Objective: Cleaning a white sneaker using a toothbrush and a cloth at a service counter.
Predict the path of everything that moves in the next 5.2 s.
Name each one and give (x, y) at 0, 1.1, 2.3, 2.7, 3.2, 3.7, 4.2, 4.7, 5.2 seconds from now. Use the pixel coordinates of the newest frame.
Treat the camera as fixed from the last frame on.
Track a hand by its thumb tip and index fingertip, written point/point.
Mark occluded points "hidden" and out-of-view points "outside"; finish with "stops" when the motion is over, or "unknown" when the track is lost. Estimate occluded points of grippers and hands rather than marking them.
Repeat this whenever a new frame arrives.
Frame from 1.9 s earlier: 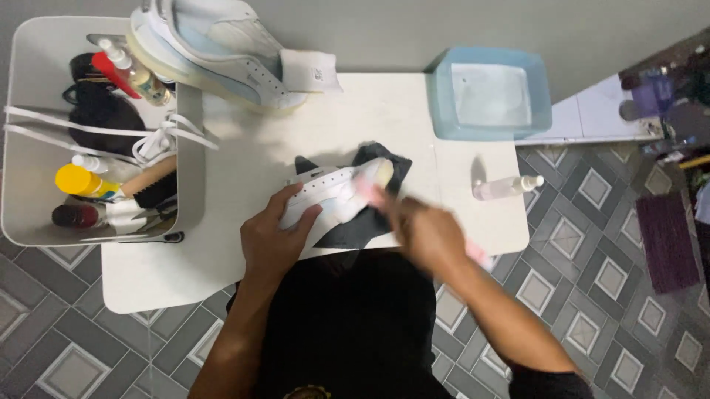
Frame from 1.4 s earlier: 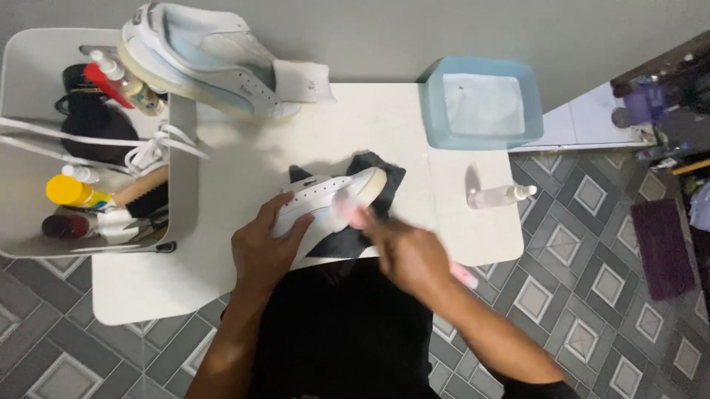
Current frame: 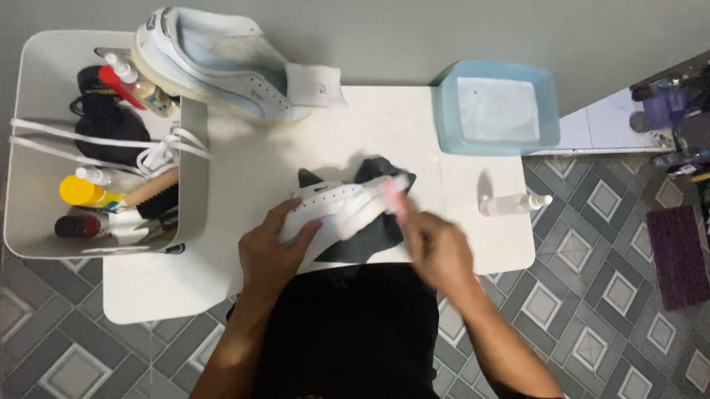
white sneaker with light blue stripe: (335, 214) (324, 209) (316, 189) (319, 213) (256, 248) (222, 252) (218, 250) (249, 258) (289, 263)
pink long-handled toothbrush: (399, 206) (421, 166) (384, 241) stops
dark grey cloth: (369, 234) (369, 234) (327, 219) (363, 194) (348, 215) (327, 238) (331, 224) (344, 216) (373, 213)
left hand: (317, 220)/(295, 201) (299, 217)/(275, 198) (302, 217)/(290, 208) (312, 225)/(299, 210) (237, 272)/(198, 264) (193, 278)/(158, 274) (196, 286)/(152, 280) (226, 288)/(194, 281) (264, 297)/(238, 288)
right hand: (404, 228)/(400, 223) (429, 178)/(427, 149) (340, 246)/(350, 236) (396, 163)/(400, 159) (439, 211)/(433, 184) (347, 198)/(363, 162) (371, 180)/(369, 182) (391, 199)/(408, 174) (449, 172)/(450, 169)

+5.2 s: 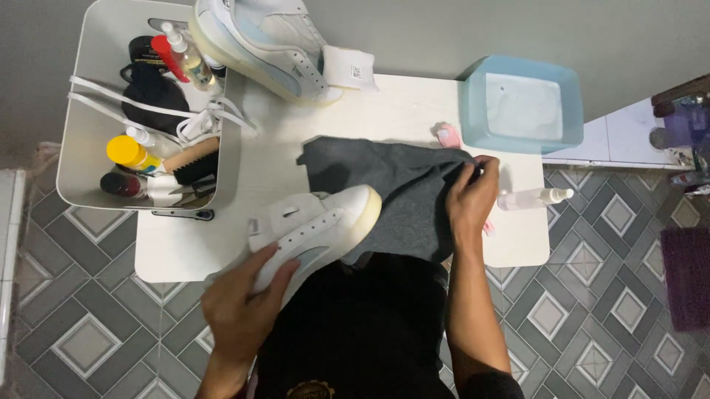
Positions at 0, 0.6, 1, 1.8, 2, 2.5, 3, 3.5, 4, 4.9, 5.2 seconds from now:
white sneaker with light blue stripe: (314, 238) (275, 209) (270, 225) stops
pink long-handled toothbrush: (453, 144) (453, 144) (453, 144) (453, 144) (453, 144) (453, 144) (453, 144) (453, 144) (567, 207) (484, 197) (475, 162)
dark grey cloth: (399, 197) (384, 198) (386, 199) (490, 182) (436, 185) (478, 111) (400, 179) (401, 179) (417, 188) (409, 198) (400, 200)
left hand: (294, 262)/(272, 250) (261, 212)/(227, 198) (359, 280)/(362, 266) (392, 240)/(386, 153) (356, 162)/(397, 141) (376, 182)/(384, 107) (335, 269)/(363, 252) (346, 265)/(362, 244) (391, 261)/(384, 228) (387, 222)/(363, 190) (314, 248)/(281, 230)
right hand: (474, 166)/(475, 164) (440, 214)/(476, 184) (429, 245)/(436, 244) (628, 172)/outside (558, 131)/(617, 83) (640, 109)/(628, 101) (484, 234)/(483, 210) (471, 232)/(474, 220) (511, 232)/(515, 219) (451, 216)/(461, 207) (441, 195)/(446, 200)

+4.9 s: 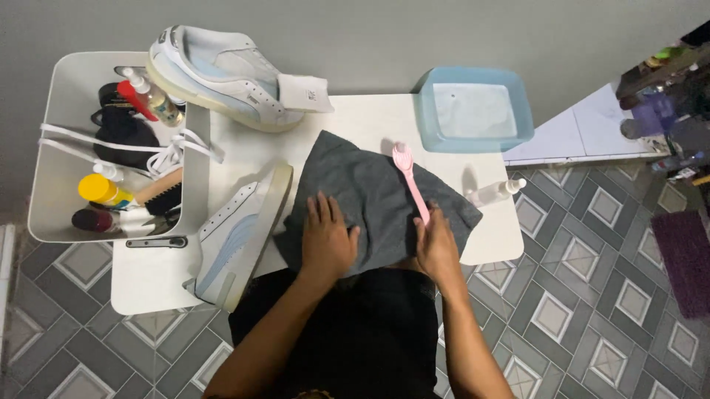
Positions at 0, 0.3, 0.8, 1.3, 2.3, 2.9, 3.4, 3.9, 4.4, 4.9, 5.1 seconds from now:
white sneaker with light blue stripe: (241, 237) (241, 237) (225, 245) (182, 273) (284, 253) (287, 256) (284, 285) (288, 274) (301, 274) stops
pink long-handled toothbrush: (413, 185) (406, 153) (297, 140) (372, 143) (386, 153) (364, 126) (250, 154) (370, 132) (378, 148) (391, 98) (390, 105)
dark grey cloth: (375, 205) (366, 207) (368, 209) (326, 210) (339, 196) (326, 199) (327, 203) (327, 198) stops
left hand: (357, 230)/(332, 202) (275, 257)/(241, 242) (238, 289)/(179, 243) (204, 327)/(118, 292) (285, 310)/(240, 251) (281, 314)/(244, 256) (268, 341)/(240, 281) (268, 331)/(244, 270) (281, 330)/(260, 267) stops
right hand: (416, 218)/(426, 208) (403, 198)/(410, 202) (309, 191)/(306, 186) (362, 186)/(357, 179) (403, 190)/(407, 191) (373, 158)/(363, 160) (285, 164)/(283, 175) (391, 152)/(382, 134) (385, 169)/(397, 177) (412, 128)/(416, 101) (405, 144)/(399, 152)

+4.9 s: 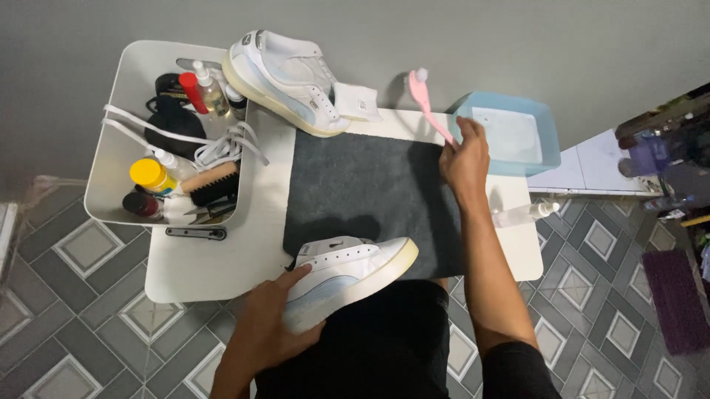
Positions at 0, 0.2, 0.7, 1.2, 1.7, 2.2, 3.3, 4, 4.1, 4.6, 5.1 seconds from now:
white sneaker with light blue stripe: (344, 278) (340, 278) (345, 257) (360, 235) (394, 195) (385, 203) (377, 203) (380, 206) (382, 204) stops
pink long-handled toothbrush: (429, 115) (428, 121) (422, 136) (439, 121) (489, 142) (492, 141) (450, 196) (449, 199) (410, 229) (462, 192) (399, 240)
dark grey cloth: (372, 199) (368, 201) (368, 199) (380, 230) stops
left hand: (321, 329)/(309, 268) (318, 330)/(304, 267) (328, 310)/(308, 246) (354, 283)/(324, 219) (391, 233)/(371, 179) (368, 255)/(345, 200) (360, 250)/(350, 204) (360, 250)/(350, 206) stops
right hand: (450, 145)/(457, 120) (443, 160)/(437, 167) (436, 167)/(429, 157) (454, 162)/(445, 151) (509, 157)/(506, 157) (511, 155)/(510, 157) (464, 224)/(461, 214) (462, 231)/(464, 234) (419, 244)/(420, 249) (472, 218)/(469, 213) (410, 259)/(409, 260)

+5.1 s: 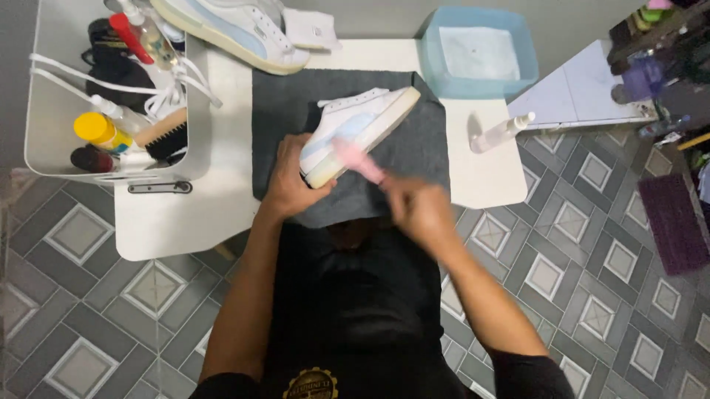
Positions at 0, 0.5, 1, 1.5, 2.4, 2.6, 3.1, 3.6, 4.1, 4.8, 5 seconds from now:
pink long-handled toothbrush: (372, 170) (413, 128) (391, 148) (395, 142) (413, 127) (419, 123) (386, 138) (423, 95) (414, 106) (382, 138) (348, 154)
left hand: (333, 181)/(313, 142) (334, 185)/(312, 140) (336, 183)/(313, 140) (335, 180)/(314, 140) (338, 183)/(315, 135) (342, 181)/(314, 136) (343, 96)/(325, 74) (348, 112)/(360, 88) (347, 114)/(355, 95) (341, 102)/(345, 96) (341, 106)/(342, 100)
right hand: (385, 187)/(385, 190) (428, 154)/(423, 143) (411, 168)/(408, 183) (423, 190)/(415, 197) (429, 156)/(425, 156) (432, 144)/(429, 146) (405, 162)/(398, 158) (436, 123)/(436, 123) (431, 126)/(430, 131) (404, 155)/(400, 154) (370, 181)/(363, 163)

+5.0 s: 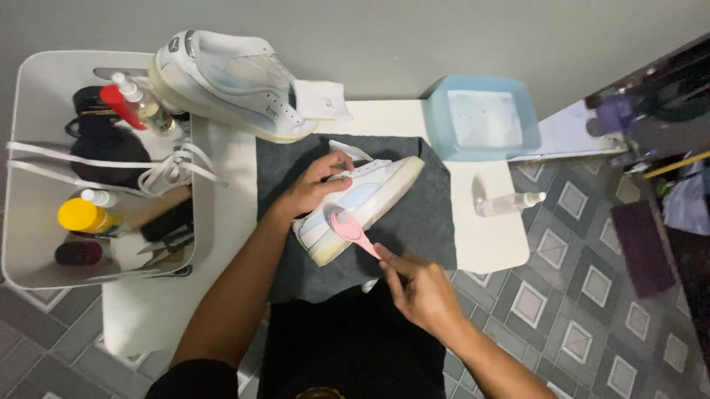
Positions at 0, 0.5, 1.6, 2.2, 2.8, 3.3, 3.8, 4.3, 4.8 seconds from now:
pink long-handled toothbrush: (361, 237) (419, 198) (429, 187) (423, 200) (375, 233) (398, 213) (426, 183) (382, 219) (425, 182)
left hand: (350, 181)/(351, 173) (356, 183)/(352, 177) (362, 211)/(375, 186) (343, 199)/(362, 185) (340, 196)/(359, 179) (345, 197)/(363, 177) (340, 192)/(357, 174) stops
right hand: (385, 268)/(376, 247) (428, 230)/(428, 214) (448, 214)/(444, 207) (449, 224)/(444, 221) (391, 250)/(391, 255) (411, 236)/(405, 236) (441, 210)/(440, 206) (434, 213)/(434, 215) (441, 218)/(439, 215)

